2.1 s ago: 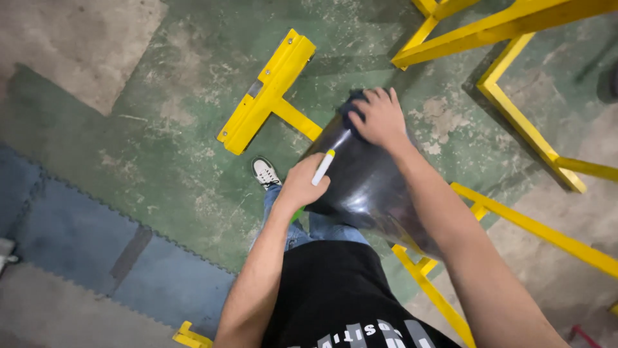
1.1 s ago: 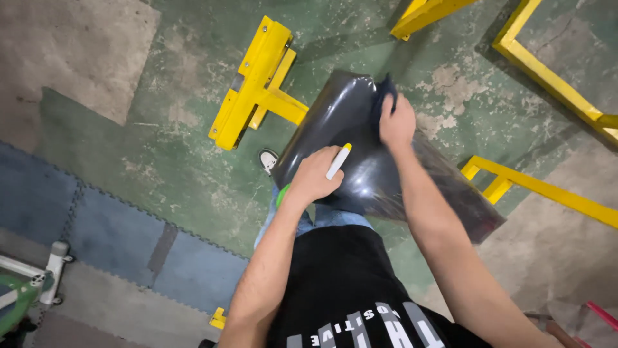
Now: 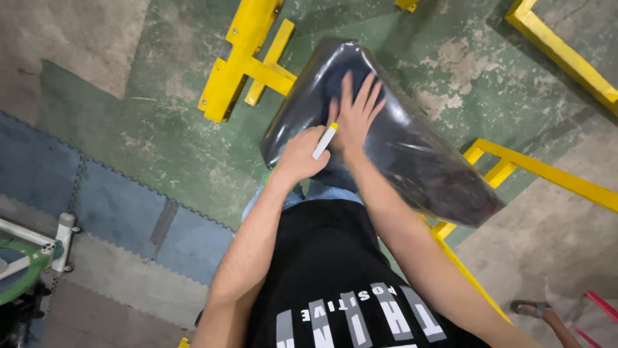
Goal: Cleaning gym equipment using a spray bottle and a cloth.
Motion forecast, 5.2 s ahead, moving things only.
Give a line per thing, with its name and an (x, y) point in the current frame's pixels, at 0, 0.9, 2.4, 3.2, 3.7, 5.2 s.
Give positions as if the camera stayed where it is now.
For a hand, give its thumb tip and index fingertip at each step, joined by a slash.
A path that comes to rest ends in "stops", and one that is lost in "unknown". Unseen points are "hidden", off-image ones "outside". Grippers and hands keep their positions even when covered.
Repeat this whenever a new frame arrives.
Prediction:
green spray bottle with white and yellow nozzle: (319, 152) (253, 192) (281, 204) (352, 175) (367, 181) (370, 196)
dark navy cloth: (350, 95) (325, 154) (369, 171) (374, 140) (383, 95) (390, 156)
left hand: (324, 150)/(325, 138) (261, 190)/(262, 169) (290, 203)/(298, 184) (360, 175)/(363, 158) (378, 179)/(379, 161) (378, 193)/(381, 175)
right hand: (334, 100)/(349, 73) (324, 168)/(314, 145) (382, 169)/(389, 182) (362, 148)/(379, 124) (387, 77)/(386, 81) (374, 161)/(389, 140)

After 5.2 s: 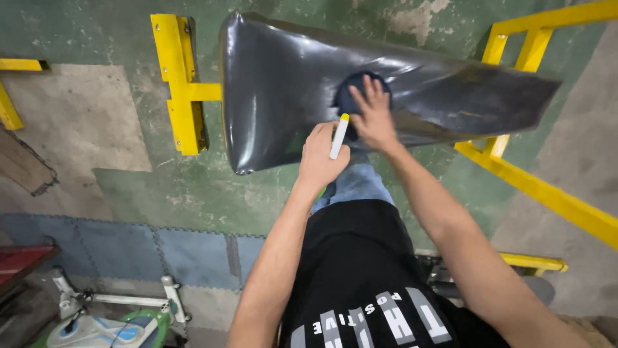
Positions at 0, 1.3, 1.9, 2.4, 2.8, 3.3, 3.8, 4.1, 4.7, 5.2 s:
green spray bottle with white and yellow nozzle: (335, 152) (338, 193) (348, 188) (380, 158) (402, 143) (416, 136) (431, 129) (436, 129) (438, 138) (427, 162)
dark navy cloth: (362, 99) (400, 124) (361, 147) (395, 91) (381, 56) (425, 67) (458, 76) (422, 77) (428, 87) (446, 102)
left hand: (340, 145)/(336, 125) (345, 188)/(346, 170) (354, 183)/(355, 163) (385, 151)/(382, 132) (405, 136)/(400, 117) (422, 127)/(419, 106) (438, 120)/(437, 98) (444, 121)/(444, 99) (447, 130)/(451, 111) (436, 157)/(440, 138)
right hand: (349, 114)/(351, 84) (397, 122)/(418, 118) (373, 138)/(359, 141) (392, 113)/(391, 86) (385, 48)/(379, 43) (427, 52)/(431, 55) (454, 79)/(467, 61) (410, 93)/(418, 71) (416, 107)/(422, 82) (430, 114)/(447, 96)

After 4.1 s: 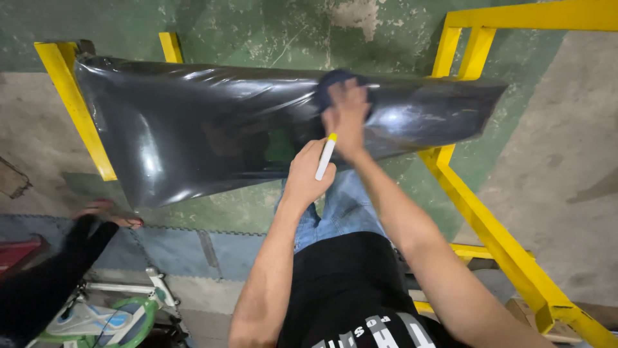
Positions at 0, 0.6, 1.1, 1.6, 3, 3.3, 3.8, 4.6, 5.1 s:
green spray bottle with white and yellow nozzle: (321, 172) (324, 181) (318, 203) (312, 216) (394, 153) (417, 147) (435, 141) (465, 160) (455, 155)
dark navy cloth: (340, 95) (346, 105) (374, 117) (399, 129) (409, 78) (475, 89) (468, 101) (476, 116) (448, 136)
left hand: (328, 164)/(330, 139) (333, 173)/(338, 151) (328, 197)/(333, 176) (322, 213)/(326, 194) (403, 147)/(406, 128) (426, 140)/(429, 121) (447, 137)/(448, 118) (475, 157)/(478, 142) (467, 153)/(465, 145)
right hand: (328, 113)/(334, 89) (336, 127)/(338, 101) (359, 129)/(375, 111) (392, 129)/(411, 125) (415, 81)/(415, 72) (461, 96)/(470, 76) (450, 114)/(474, 90) (471, 114)/(487, 109) (446, 136)/(457, 145)

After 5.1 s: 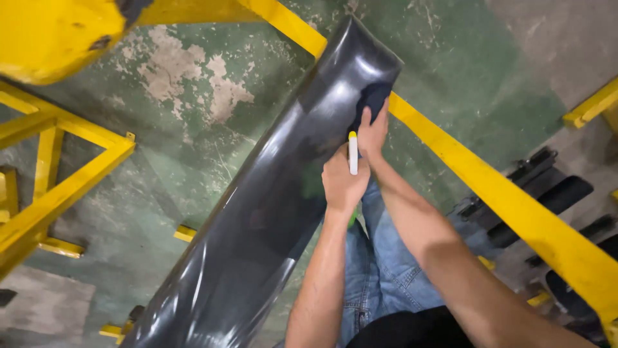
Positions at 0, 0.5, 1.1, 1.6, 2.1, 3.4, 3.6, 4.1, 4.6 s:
green spray bottle with white and yellow nozzle: (353, 168) (344, 164) (360, 177) (378, 189) (378, 200) (453, 294) (458, 246) (478, 239) (508, 274)
dark navy cloth: (373, 104) (401, 108) (422, 133) (421, 122) (435, 135) (468, 197) (492, 175) (426, 150) (476, 179)
left hand: (360, 156)/(356, 145) (352, 155)/(349, 144) (368, 172)/(367, 158) (386, 188)/(389, 172) (389, 200)/(388, 179) (487, 255)/(484, 236) (471, 240)/(469, 223) (488, 231)/(481, 215) (520, 266)/(514, 243)
right hand: (370, 109)/(393, 98) (385, 122)/(396, 92) (400, 154)/(408, 142) (402, 128)/(413, 115) (417, 152)/(424, 135) (487, 192)/(479, 173) (495, 180)/(493, 156) (426, 152)/(428, 131) (471, 183)/(470, 161)

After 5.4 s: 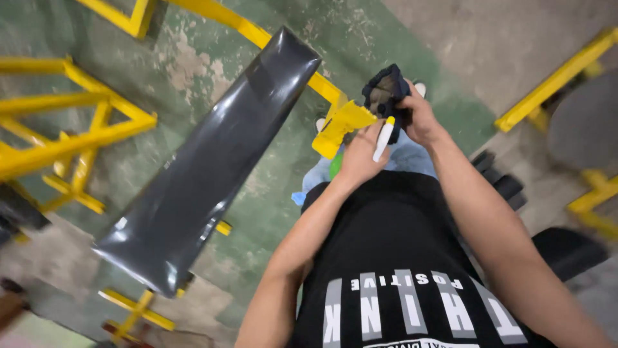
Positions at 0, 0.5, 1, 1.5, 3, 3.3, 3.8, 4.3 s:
green spray bottle with white and yellow nozzle: (378, 153) (403, 59) (356, 38) outside (229, 7) (238, 20) (250, 30) (254, 29)
dark navy cloth: (385, 94) (432, 4) outside outside outside outside outside outside
left hand: (384, 146)/(382, 119) (402, 44)/(376, 29) (345, 21)/(321, 13) outside (220, 10)/(211, 26) (232, 24)/(220, 35) (244, 34)/(235, 42) (243, 31)/(239, 41)
right hand: (399, 105)/(389, 77) outside outside outside outside outside/(194, 2) (238, 11)/(226, 12) (239, 2)/(226, 8)

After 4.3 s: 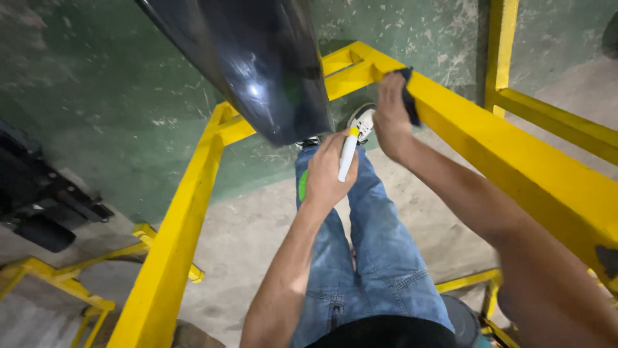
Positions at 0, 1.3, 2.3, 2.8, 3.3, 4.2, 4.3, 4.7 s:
green spray bottle with white and yellow nozzle: (344, 171) (395, 319) outside outside outside (609, 238) (572, 199) (485, 132)
dark navy cloth: (408, 94) (500, 171) outside outside (538, 160) (550, 175) (502, 153) (416, 104)
left hand: (353, 150)/(349, 130) (425, 298)/(435, 267) outside outside outside outside (591, 220)/(590, 182) (497, 143)/(498, 119)
right hand: (385, 112)/(394, 87) (453, 173)/(482, 134) outside/(608, 337) outside (542, 161)/(506, 134) (569, 175)/(518, 156) (518, 156)/(481, 141) (435, 106)/(400, 98)

